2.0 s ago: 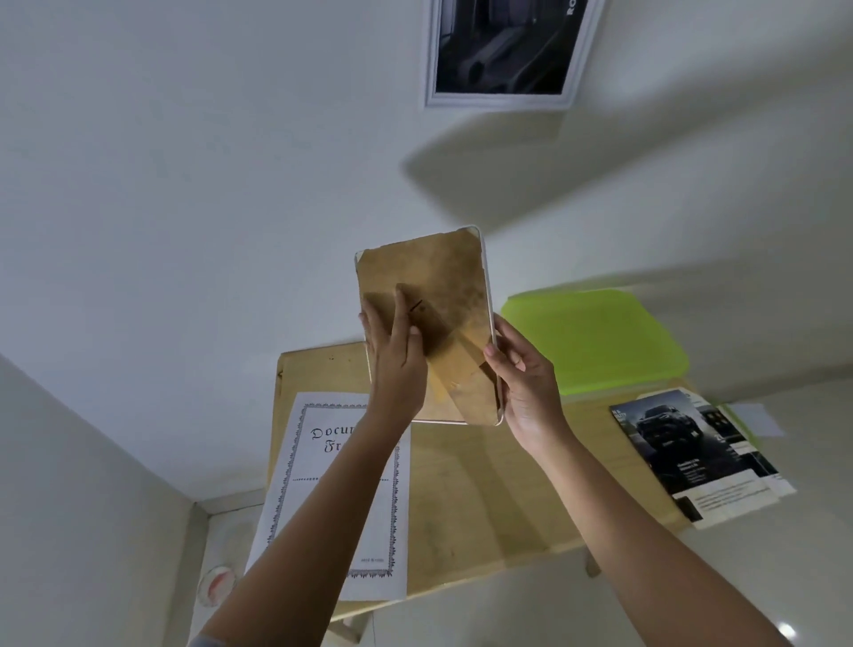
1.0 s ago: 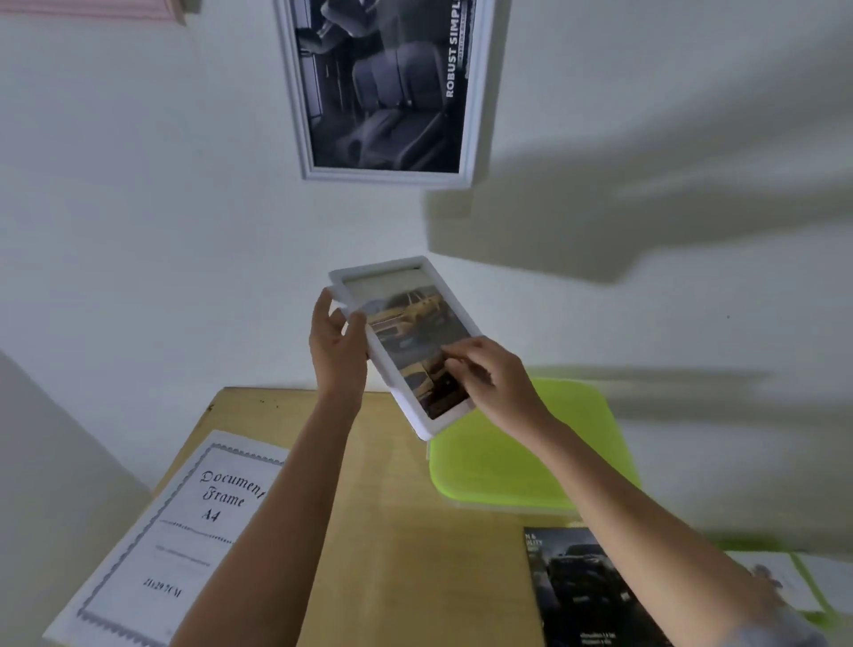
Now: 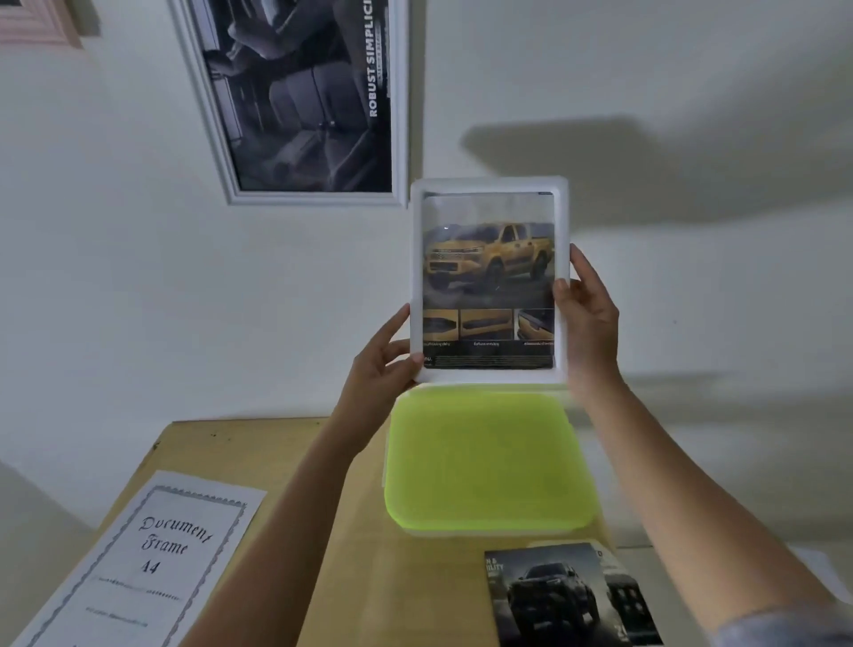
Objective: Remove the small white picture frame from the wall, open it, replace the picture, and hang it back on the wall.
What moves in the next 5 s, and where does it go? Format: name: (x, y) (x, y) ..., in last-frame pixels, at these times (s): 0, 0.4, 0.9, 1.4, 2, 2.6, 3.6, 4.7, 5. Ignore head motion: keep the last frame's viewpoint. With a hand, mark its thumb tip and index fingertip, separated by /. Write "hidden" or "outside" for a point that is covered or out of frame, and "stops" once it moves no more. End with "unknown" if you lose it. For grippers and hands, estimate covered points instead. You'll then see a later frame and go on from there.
small white picture frame with yellow truck photo: (489, 280) (587, 117) outside outside outside outside outside stops
left hand: (421, 354)/(410, 303) (489, 211)/(483, 159) outside outside outside outside outside outside outside
right hand: (554, 284)/(569, 249) (678, 120)/(707, 68) outside outside outside outside outside outside outside

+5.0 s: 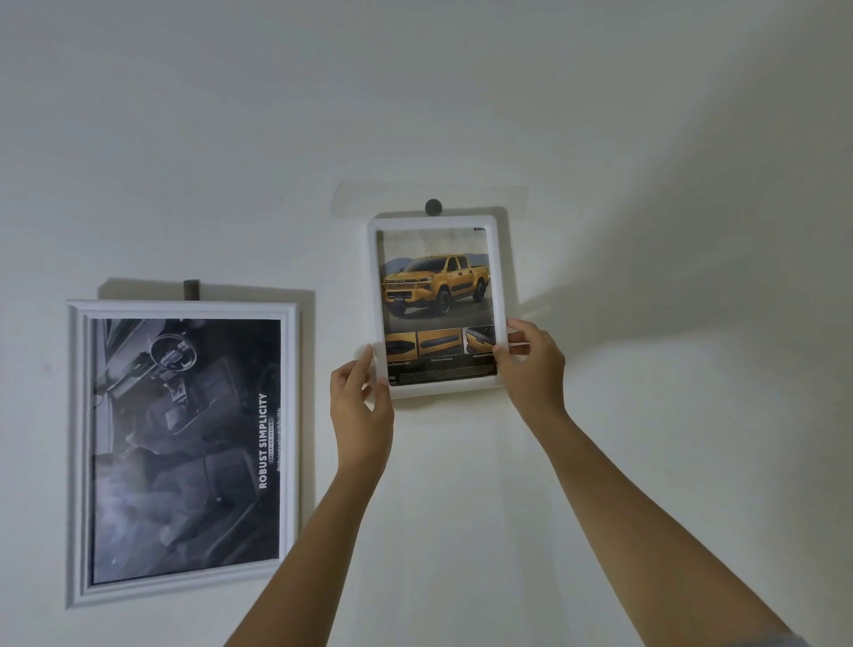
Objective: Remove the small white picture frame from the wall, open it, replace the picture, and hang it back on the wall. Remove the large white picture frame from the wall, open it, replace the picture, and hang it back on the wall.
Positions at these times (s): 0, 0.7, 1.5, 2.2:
large white picture frame: (185, 447) (185, 447) (192, 429) (65, 480)
double-sided car picture: (185, 447) (185, 447) (192, 429) (65, 480)
left hand: (382, 377)/(369, 344) (224, 366)/(199, 325) (92, 516)/(60, 455) outside
right hand: (502, 343)/(508, 318) (381, 344)/(381, 312) (282, 507)/(299, 464) (220, 577)/(252, 514)

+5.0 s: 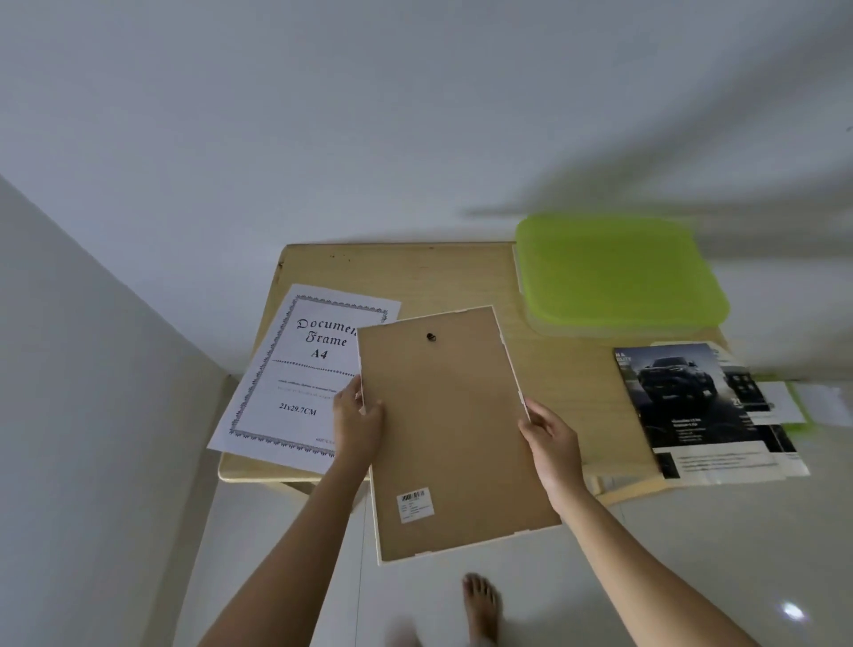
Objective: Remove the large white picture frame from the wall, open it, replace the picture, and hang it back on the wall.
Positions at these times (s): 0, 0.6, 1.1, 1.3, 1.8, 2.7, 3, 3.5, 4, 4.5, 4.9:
large white picture frame: (453, 430) (451, 412) (451, 411) (451, 409) (447, 408) (445, 407) (445, 406) (444, 410) (439, 403) stops
brown backing board: (453, 430) (450, 410) (450, 407) (448, 400) (442, 396) (441, 398) (441, 398) (438, 389) (426, 360) (394, 333) (440, 383)
left hand: (380, 399)/(370, 377) (391, 381)/(378, 358) (392, 312)/(395, 305) (399, 311)/(402, 311) (398, 310)/(401, 311) (376, 306)/(377, 308) (376, 308)/(378, 309) (372, 310)/(373, 309) (378, 308)/(370, 290) (336, 297)/(315, 275) (384, 314)/(361, 281)
right hand: (522, 421)/(524, 398) (513, 405)/(521, 388) (446, 329)/(450, 322) (435, 331)/(437, 323) (446, 328)/(438, 326) (447, 328)/(438, 326) (450, 327)/(440, 324) (447, 317)/(438, 313) (439, 293)/(432, 291) (432, 285)/(443, 269) (507, 328)/(524, 306)

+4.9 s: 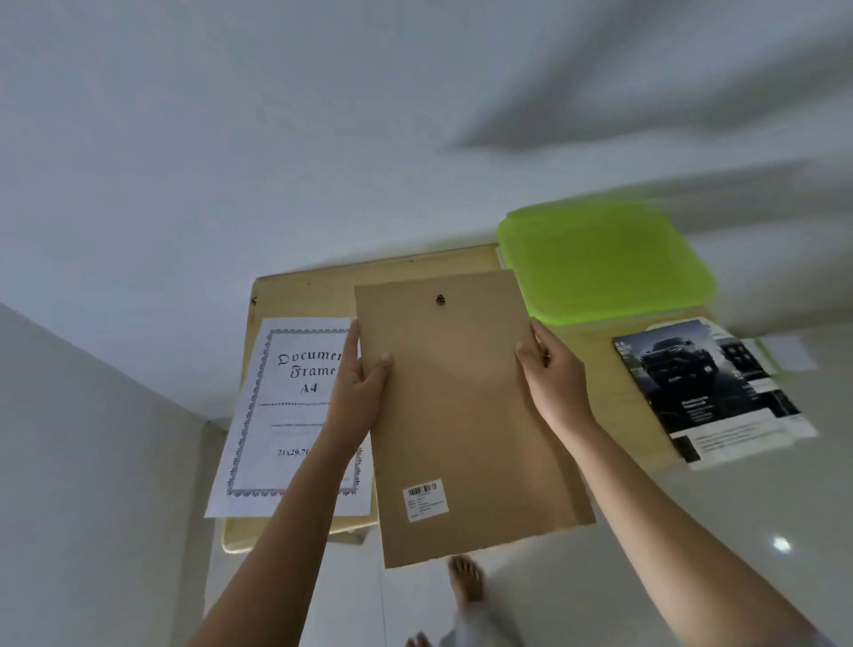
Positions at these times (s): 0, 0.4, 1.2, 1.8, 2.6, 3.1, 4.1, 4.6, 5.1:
large white picture frame: (456, 429) (456, 429) (456, 429) (456, 429) (456, 429) (439, 429) (425, 437) (435, 428) (435, 422)
brown backing board: (461, 414) (655, 478) (618, 438) (613, 441) stops
double-sided car picture: (436, 427) (436, 427) (436, 427) (436, 427) (436, 427) (436, 427) (428, 428) (449, 436) (522, 441)
left hand: (386, 346)/(354, 313) (583, 433)/(546, 388) (584, 425)/(529, 402) (600, 428)/(538, 399) (576, 425)/(547, 401) (436, 528)/(367, 479) (425, 540)/(367, 483) (422, 544)/(366, 486) (424, 548)/(365, 492)
right hand: (516, 340)/(528, 313) (714, 414)/(728, 388) (660, 391)/(663, 366) (641, 414)/(641, 393) (635, 403)/(633, 379) (482, 489)/(490, 444) (470, 465)/(501, 434) (520, 440)/(518, 405) (601, 445)/(600, 412)

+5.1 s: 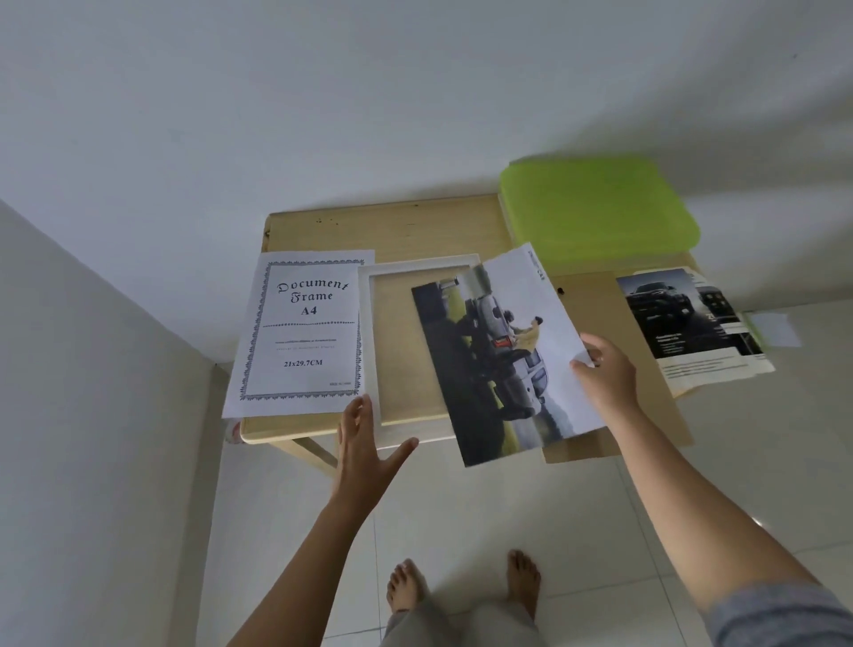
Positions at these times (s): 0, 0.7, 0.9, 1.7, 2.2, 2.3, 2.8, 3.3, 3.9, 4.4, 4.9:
large white picture frame: (429, 347) (429, 347) (429, 347) (429, 347) (429, 347) (429, 347) (429, 347) (440, 343) (445, 338) stops
double-sided car picture: (509, 355) (638, 363) (660, 366) (748, 353) (759, 346) (761, 345) (546, 286) stops
white Document Frame A4 sheet: (305, 331) (305, 331) (305, 331) (305, 331) (305, 331) (305, 331) (305, 331) (311, 336) (290, 325) (239, 313) (290, 307)
left hand: (417, 441)/(367, 396) (530, 418)/(504, 397) (547, 408)/(512, 391) (540, 409)/(513, 382) (536, 412)/(512, 386) (538, 413)/(512, 389) (345, 378)/(322, 354) (255, 393)/(229, 374) (202, 379)/(198, 364) (137, 369)/(136, 357) (220, 332)/(214, 314)
right hand: (579, 361)/(580, 335) (707, 375)/(698, 353) (709, 364)/(704, 342) (652, 359)/(657, 334) (642, 360)/(646, 336) (631, 357)/(635, 332) (421, 337)/(416, 314) (364, 359)/(361, 331) (370, 350)/(365, 323) (365, 340)/(361, 312) (225, 249)/(250, 249)

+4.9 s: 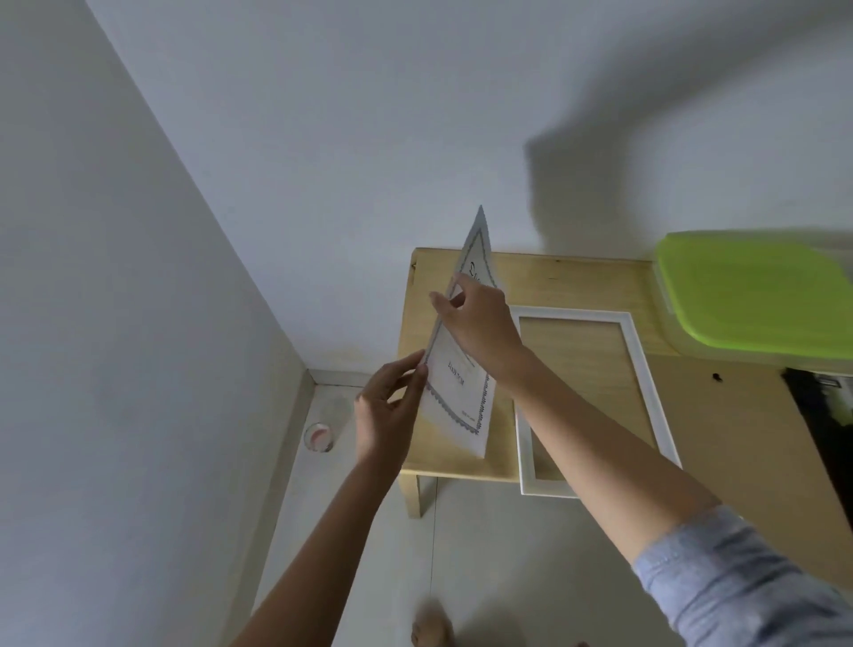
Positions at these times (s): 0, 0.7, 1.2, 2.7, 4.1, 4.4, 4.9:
large white picture frame: (590, 398) (590, 398) (590, 398) (571, 392) (588, 397) stops
double-sided car picture: (826, 427) (826, 427) (826, 427) (826, 427) outside outside outside
white Document Frame A4 sheet: (462, 350) (571, 345) (602, 400) (572, 391) (588, 397) stops
left hand: (424, 368)/(423, 351) (599, 386)/(600, 366) (599, 462)/(578, 426) (527, 429)/(491, 393) (716, 495)/(675, 447) (707, 498)/(682, 464) (716, 485)/(669, 441)
right hand: (434, 290)/(446, 291) (642, 333)/(634, 317) (677, 410)/(664, 396) (611, 411)/(626, 383) (827, 493)/(833, 461) (821, 491)/(831, 465) (820, 484)/(832, 468)

